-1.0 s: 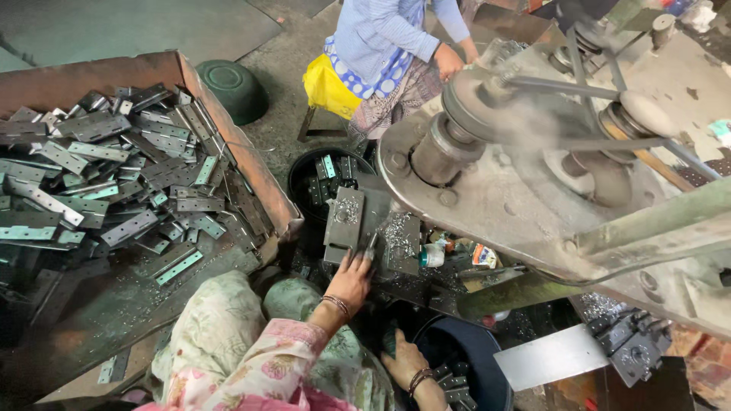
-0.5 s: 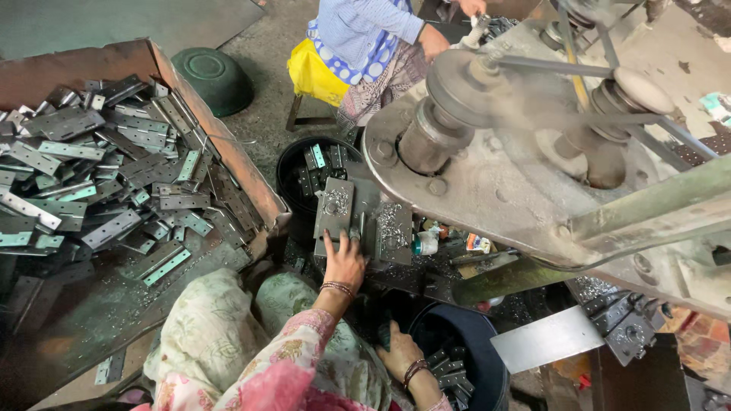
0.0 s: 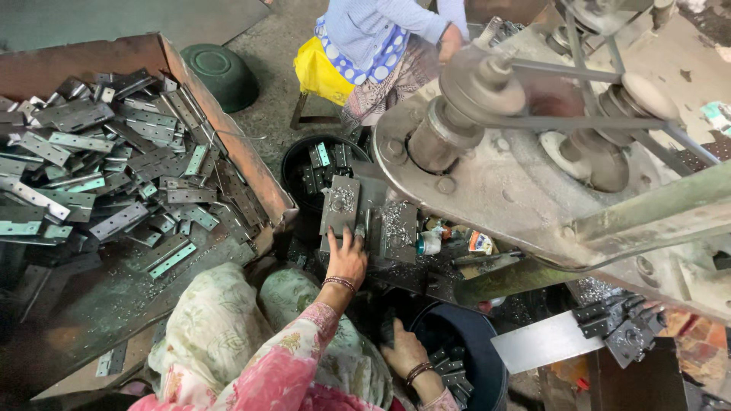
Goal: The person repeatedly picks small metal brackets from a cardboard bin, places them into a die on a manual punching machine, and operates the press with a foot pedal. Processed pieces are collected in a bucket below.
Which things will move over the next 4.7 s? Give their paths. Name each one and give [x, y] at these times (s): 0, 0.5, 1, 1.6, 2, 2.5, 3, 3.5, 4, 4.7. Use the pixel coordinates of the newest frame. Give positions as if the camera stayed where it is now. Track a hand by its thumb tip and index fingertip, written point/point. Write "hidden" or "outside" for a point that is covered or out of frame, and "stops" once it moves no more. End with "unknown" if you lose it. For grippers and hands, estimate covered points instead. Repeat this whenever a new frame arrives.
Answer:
dark metal hinge bracket: [364, 228] [367, 222] [369, 219] [369, 210] [370, 204] [369, 201] [361, 246] [396, 254] [370, 244] [369, 225]
left hand: [367, 256]/[359, 244] [363, 248]/[360, 239] [368, 247]/[363, 239] [369, 231]/[364, 223] [369, 227]/[365, 220] [367, 223]/[364, 216] [351, 277]/[349, 267] [374, 250]/[376, 243] [360, 273]/[357, 262] [371, 255]/[366, 247]
right hand: [384, 350]/[395, 323] [385, 351]/[396, 325] [387, 350]/[399, 324] [385, 349]/[395, 323] [383, 352]/[395, 326] [376, 350]/[389, 325] [377, 341]/[390, 317] [405, 264]/[412, 254] [372, 297]/[376, 271] [387, 349]/[399, 322]

